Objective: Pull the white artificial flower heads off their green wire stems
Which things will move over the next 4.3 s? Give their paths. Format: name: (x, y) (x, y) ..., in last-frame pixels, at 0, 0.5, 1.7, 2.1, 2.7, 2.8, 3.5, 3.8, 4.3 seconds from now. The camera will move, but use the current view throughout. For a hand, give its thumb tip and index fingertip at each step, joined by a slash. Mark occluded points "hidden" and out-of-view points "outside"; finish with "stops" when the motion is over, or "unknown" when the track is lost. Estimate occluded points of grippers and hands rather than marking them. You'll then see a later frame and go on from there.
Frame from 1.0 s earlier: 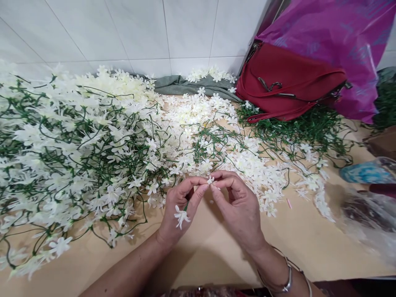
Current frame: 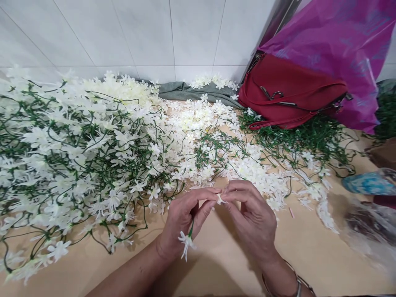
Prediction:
green wire stem with white flower: (190, 231) (189, 227) (177, 207) (205, 213) (195, 220) (196, 221) (201, 211) stops
white artificial flower head: (219, 198) (220, 199) (211, 216) (231, 196) (232, 194) (231, 195) (222, 191) (221, 191) (218, 191)
left hand: (213, 200)/(220, 200) (213, 198)/(219, 199) (190, 171)/(205, 171) (213, 189)/(224, 187) (215, 189)/(218, 191) (217, 192)/(221, 192) (217, 190)/(218, 199) stops
right hand: (225, 197)/(221, 200) (222, 199)/(225, 203) (211, 214)/(214, 217) (232, 197)/(233, 197) (235, 192)/(235, 194) (233, 193)/(233, 195) (224, 190)/(225, 195) (222, 190)/(224, 195) (219, 190)/(222, 195)

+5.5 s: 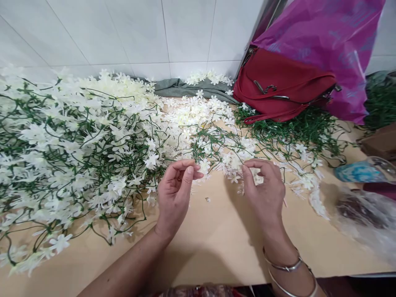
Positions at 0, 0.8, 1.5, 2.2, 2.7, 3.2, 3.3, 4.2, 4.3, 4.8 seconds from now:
green wire stem: (238, 158) (182, 167) (205, 189) (209, 175) (210, 171) (205, 166) (204, 169) (198, 172) (198, 177) (202, 185)
white artificial flower head: hidden hidden (212, 176) (224, 172) (223, 174) (222, 180) (226, 175) (218, 170) (220, 173) (224, 175)
left hand: (194, 168)/(195, 164) (184, 174)/(183, 177) (205, 175)/(206, 175) (202, 181)/(212, 174) (205, 171)/(201, 176) (203, 169)/(204, 164) (201, 168)/(203, 166) (213, 171)/(216, 168) (216, 173)/(219, 170) (219, 179)/(226, 173)
right hand: (244, 168)/(243, 169) (211, 182)/(208, 184) (222, 176)/(218, 181) (229, 174)/(227, 176) (223, 175)/(222, 171) (221, 178)/(223, 180) (226, 174)/(228, 176) (224, 176)/(227, 175) (223, 177)/(225, 179) (223, 180)/(225, 181)

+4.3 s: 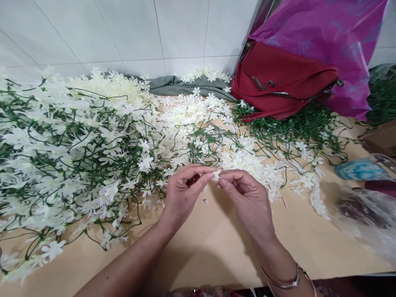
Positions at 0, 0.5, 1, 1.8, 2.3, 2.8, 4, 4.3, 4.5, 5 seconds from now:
green wire stem: (194, 179) (198, 187) (200, 188) (196, 186) (197, 186) (194, 184) (197, 190) stops
white artificial flower head: (217, 175) (220, 177) (221, 175) (218, 175) (220, 175) (217, 182) (219, 183) stops
left hand: (212, 175)/(215, 171) (215, 181)/(223, 174) (214, 181)/(217, 173) (212, 180)/(215, 173) (213, 182)/(218, 178) (213, 178)/(215, 178) (214, 184)/(216, 184) (216, 184)/(216, 186) (215, 181)/(217, 184) (215, 186)/(217, 186)
right hand: (220, 179)/(221, 180) (219, 182)/(222, 183) (223, 179)/(226, 183) (220, 180)/(223, 185) (219, 179)/(220, 183) (221, 184)/(226, 187) (221, 182)/(222, 182) (220, 184)/(222, 186) (219, 186)/(223, 187) (221, 187)/(227, 188)

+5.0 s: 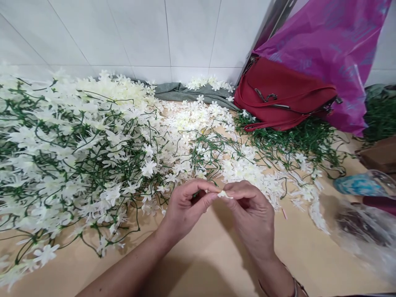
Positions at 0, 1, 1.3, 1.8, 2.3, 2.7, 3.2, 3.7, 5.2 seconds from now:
green wire stem: (197, 196) (194, 194) (192, 197) (191, 196) (198, 183) (203, 172) (203, 196) (204, 198) (200, 193)
white artificial flower head: (223, 195) (218, 198) (219, 194) (216, 196) (223, 193) (230, 186) (225, 192) stops
left hand: (217, 195)/(219, 195) (217, 194)/(218, 196) (214, 191)/(214, 194) (214, 191)/(215, 194) (220, 196)/(224, 194) (200, 178)/(205, 167) (210, 183)/(208, 184) (212, 183)/(207, 188) (217, 190)/(219, 190)
right hand: (223, 196)/(229, 198) (216, 199)/(228, 200) (217, 196)/(224, 194) (218, 197)/(217, 195) (225, 195)/(226, 195) (232, 186)/(238, 188) (226, 190)/(225, 187) (221, 195)/(226, 191) (223, 191)/(227, 190)

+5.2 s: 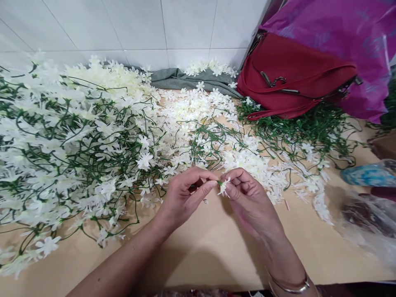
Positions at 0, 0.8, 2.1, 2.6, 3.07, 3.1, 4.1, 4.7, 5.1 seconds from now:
green wire stem: (199, 186) (202, 196) (196, 236) (205, 244) (200, 242) stops
white artificial flower head: (223, 186) (221, 186) (222, 222) (216, 216) (214, 219) stops
left hand: (217, 182)/(219, 182) (215, 184)/(216, 188) (217, 217)/(217, 216) (212, 219)/(217, 210) (198, 167)/(202, 168) (197, 167)/(201, 168) (220, 173)/(220, 176) (219, 175)/(223, 177) (222, 177)/(226, 179)
right hand: (223, 184)/(228, 183) (221, 184)/(224, 186) (228, 212)/(225, 216) (210, 184)/(208, 191) (227, 173)/(222, 173) (227, 173)/(223, 173) (229, 177)/(228, 176) (225, 178)/(226, 178) (228, 178)/(233, 181)

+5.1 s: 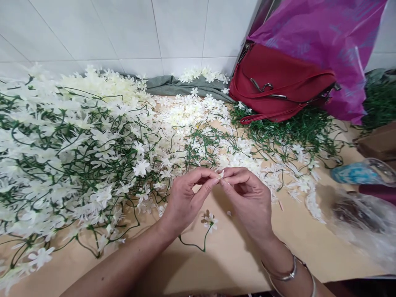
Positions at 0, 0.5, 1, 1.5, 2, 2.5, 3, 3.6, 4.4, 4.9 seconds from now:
green wire stem: (197, 246) (197, 246) (199, 247) (204, 208) (202, 188) (209, 186) (199, 208) (202, 207) (198, 206) (198, 206)
white artificial flower head: (211, 223) (211, 223) (212, 222) (220, 214) (217, 216) (214, 218) (211, 221) (199, 231) stops
white artificial flower head: (221, 175) (223, 173) (227, 176) (235, 174) (237, 187) (232, 204) (229, 192) (219, 190) (212, 190) (211, 189)
left hand: (216, 180)/(220, 182) (215, 181)/(220, 181) (197, 248)/(193, 255) (201, 222)/(203, 199) (203, 182)/(205, 173) (208, 188)/(223, 180) (209, 184)/(216, 190) (212, 193)/(215, 202) (208, 191)/(208, 203) (208, 190)/(208, 202)
right hand: (222, 181)/(226, 184) (227, 177)/(225, 177) (226, 175)/(229, 176) (233, 175)/(238, 178) (235, 185)/(238, 186) (233, 203)/(235, 203) (230, 188)/(230, 189) (218, 188)/(218, 190) (210, 188)/(213, 191) (211, 188)/(213, 189)

